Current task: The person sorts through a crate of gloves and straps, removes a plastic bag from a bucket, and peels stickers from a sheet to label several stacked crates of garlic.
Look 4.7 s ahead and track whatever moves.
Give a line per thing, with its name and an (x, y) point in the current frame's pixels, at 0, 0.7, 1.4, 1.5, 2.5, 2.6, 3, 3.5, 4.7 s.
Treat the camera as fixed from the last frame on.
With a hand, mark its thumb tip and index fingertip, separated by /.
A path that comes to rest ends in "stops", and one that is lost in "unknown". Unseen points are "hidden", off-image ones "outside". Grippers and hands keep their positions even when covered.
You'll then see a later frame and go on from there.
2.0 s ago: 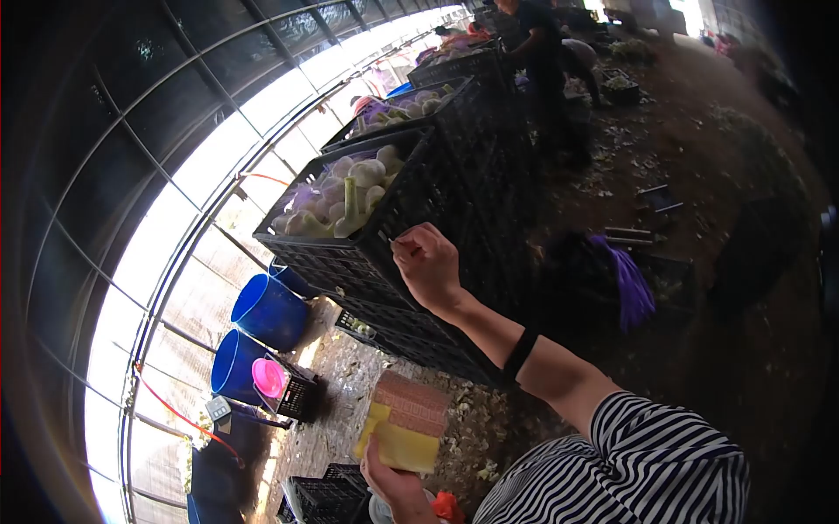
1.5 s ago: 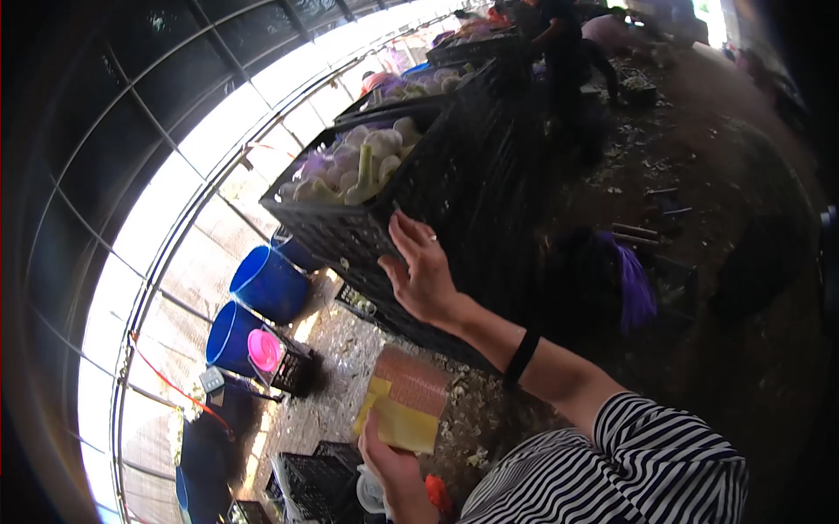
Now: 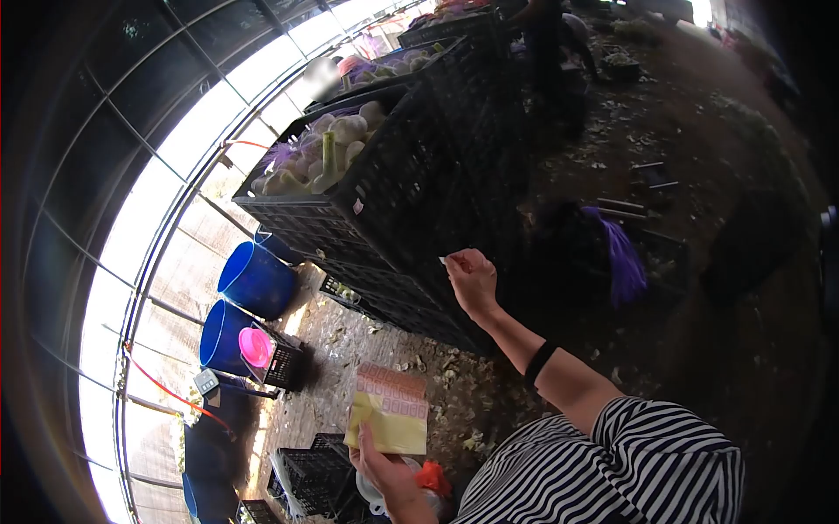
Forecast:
yellow sheet of pink stickers: (389, 410) (391, 414) (399, 417) (401, 416) (394, 444) (394, 441) (410, 409) (433, 405) (440, 429)
small pink sticker: (443, 261) (432, 268) (422, 275) stops
left hand: (360, 425)/(360, 418) (363, 428)/(368, 421) (380, 416)/(380, 409) (382, 416)/(383, 410) (367, 454)/(373, 444) (367, 453)/(374, 443) (385, 418)/(397, 409) (409, 416)/(417, 412) (438, 436)/(432, 429)
right hand: (448, 259)/(450, 264) (426, 298)/(426, 266) (405, 405)/(401, 396) (407, 401)/(402, 395) (455, 320)/(454, 313) (457, 323)/(456, 307) (428, 404)/(421, 392) (443, 389)/(442, 392) (467, 362)/(466, 360)

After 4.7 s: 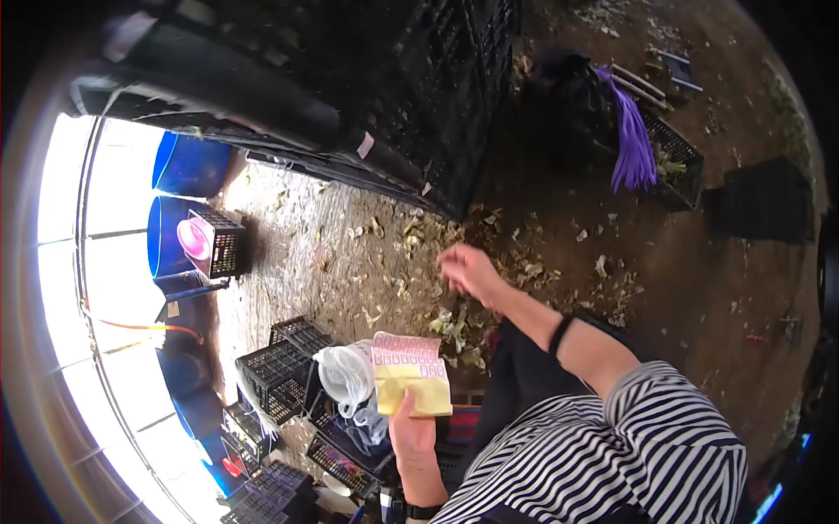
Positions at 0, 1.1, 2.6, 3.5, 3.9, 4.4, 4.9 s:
yellow sheet of pink stickers: (409, 375) (417, 383) (493, 356) (529, 88) (490, 94) (507, 28) (524, 29)
small pink sticker: (440, 266) (486, 234) hidden hidden hidden hidden hidden
left hand: (407, 390)/(398, 373) (414, 388)/(415, 386) (475, 375)/(487, 341) (522, 93)/(500, 96) (473, 102)/(465, 103) (477, 55)/(463, 51) (502, 32)/(518, 32)
right hand: (444, 267)/(441, 263) (489, 230)/(486, 237) (531, 375)/(539, 359) outside outside outside (588, 41)/(575, 24)

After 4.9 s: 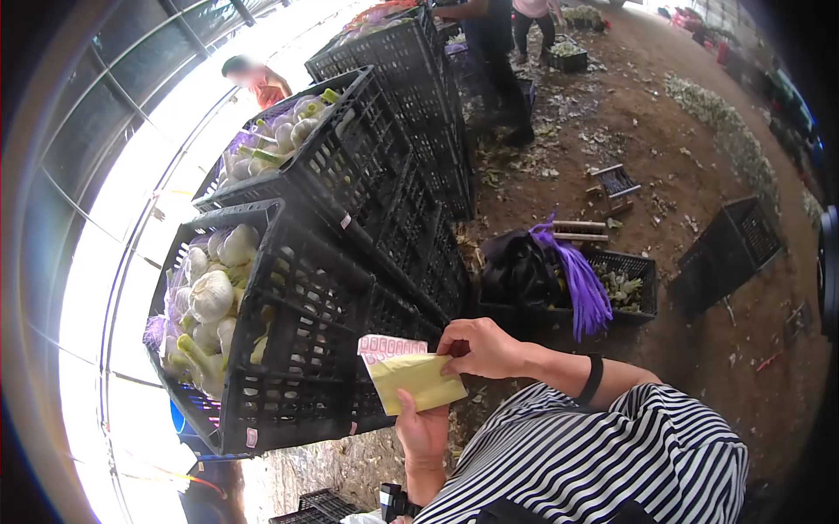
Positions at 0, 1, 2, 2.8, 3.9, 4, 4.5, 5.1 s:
yellow sheet of pink stickers: (410, 375) (409, 390) (421, 395) (449, 407) (477, 388) (475, 388) (473, 385) (477, 397)
small pink sticker: hidden (436, 347) (392, 268) stops
left hand: (396, 389)/(414, 363) (401, 412)/(400, 391) (443, 412)/(415, 395) (458, 417)/(457, 375) (444, 377)/(440, 373) (446, 375)/(441, 370) (446, 381)/(447, 370) (450, 394)/(451, 383)
right hand: (446, 368)/(442, 352) (439, 335)/(442, 340) (430, 330)/(422, 324) (450, 387)/(430, 358) (459, 373)/(452, 359) (462, 370)/(457, 361) (458, 376)/(450, 357) (453, 374)/(458, 372)

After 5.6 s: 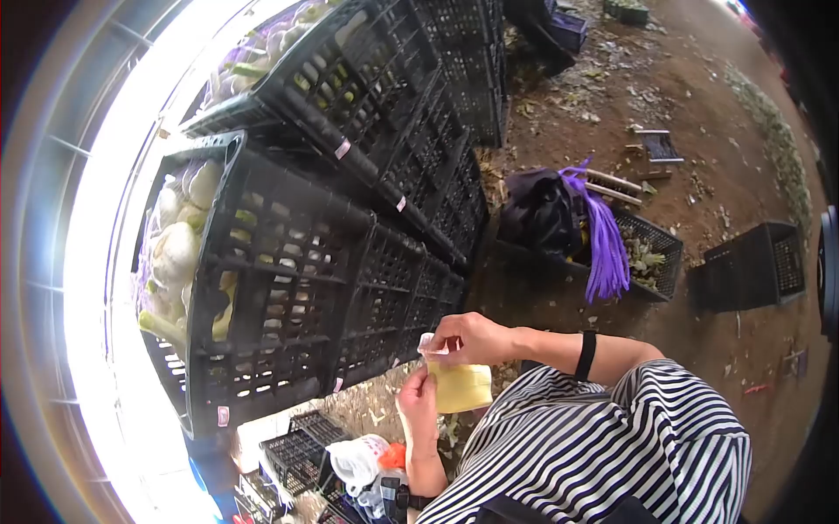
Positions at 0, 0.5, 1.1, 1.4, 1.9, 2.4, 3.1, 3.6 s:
yellow sheet of pink stickers: (458, 380) (463, 383) (447, 404) (448, 398) (457, 390) (470, 390) (479, 423) (468, 449)
left hand: (432, 375)/(433, 366) (438, 378)/(440, 370) (430, 409)/(432, 407) (434, 399)/(431, 395) (448, 381)/(437, 369) (460, 378)/(456, 370) (463, 427)/(469, 427) (457, 455)/(454, 450)
right hand: (441, 356)/(435, 350) (441, 352)/(447, 356) (443, 234)/(445, 237) (435, 252)/(439, 239) (445, 372)/(440, 364) (458, 361)/(456, 361) (463, 249)/(462, 253) (443, 343)/(439, 343)

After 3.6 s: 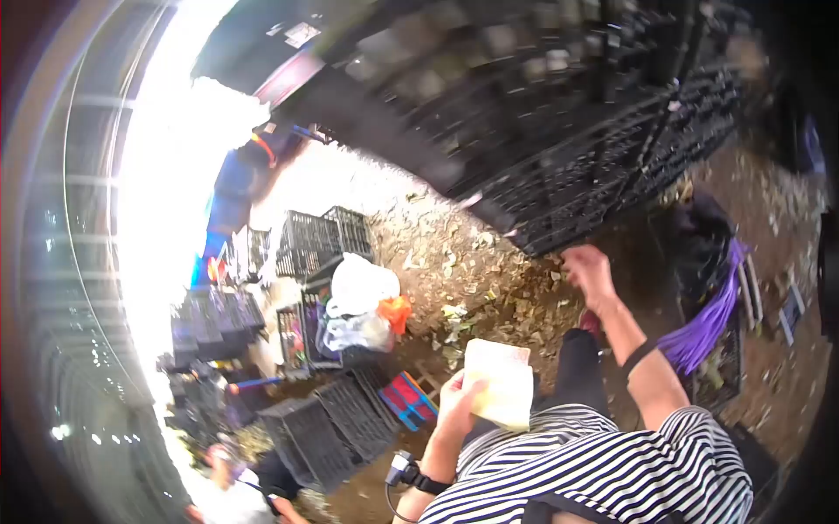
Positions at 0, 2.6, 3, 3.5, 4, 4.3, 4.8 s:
yellow sheet of pink stickers: (498, 383) hidden (470, 378) (355, 409) (316, 299) (293, 201) (285, 144)

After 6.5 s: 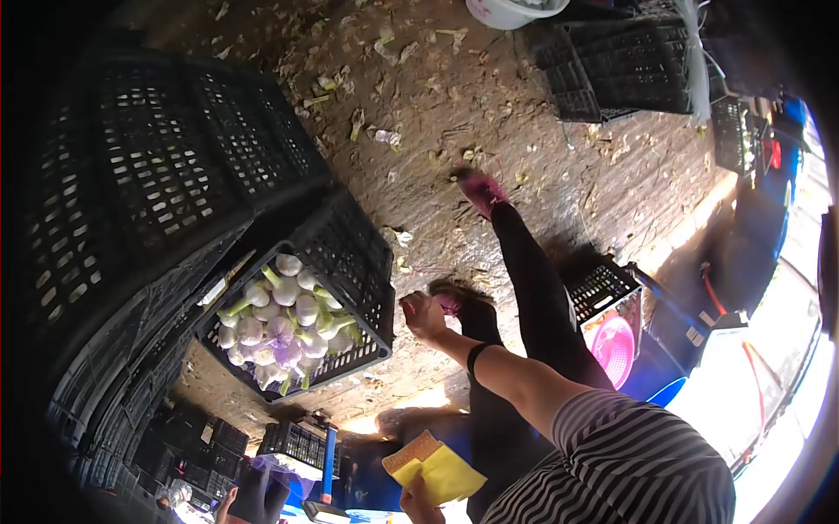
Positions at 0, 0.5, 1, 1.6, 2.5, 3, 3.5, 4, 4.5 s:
yellow sheet of pink stickers: (433, 469) (445, 455) (449, 433) (464, 420) (453, 438) (448, 426) (451, 436) (535, 370) hidden
small pink sticker: (401, 301) (394, 322) hidden hidden hidden hidden hidden hidden hidden
left hand: (417, 481)/(416, 470) (426, 463)/(430, 454) (432, 435)/(433, 426) (448, 419)/(451, 412) (444, 445)/(443, 438) (438, 432)/(439, 426) (440, 444)/(439, 435) (518, 404)/(499, 368) unknown
right hand: (403, 302)/(402, 302) (394, 327)/(388, 321) (424, 408)/(417, 400) (454, 402)/(454, 395) (396, 256)/(397, 256) (400, 272)/(383, 260) (399, 331)/(387, 313) (592, 341)/(539, 345) unknown

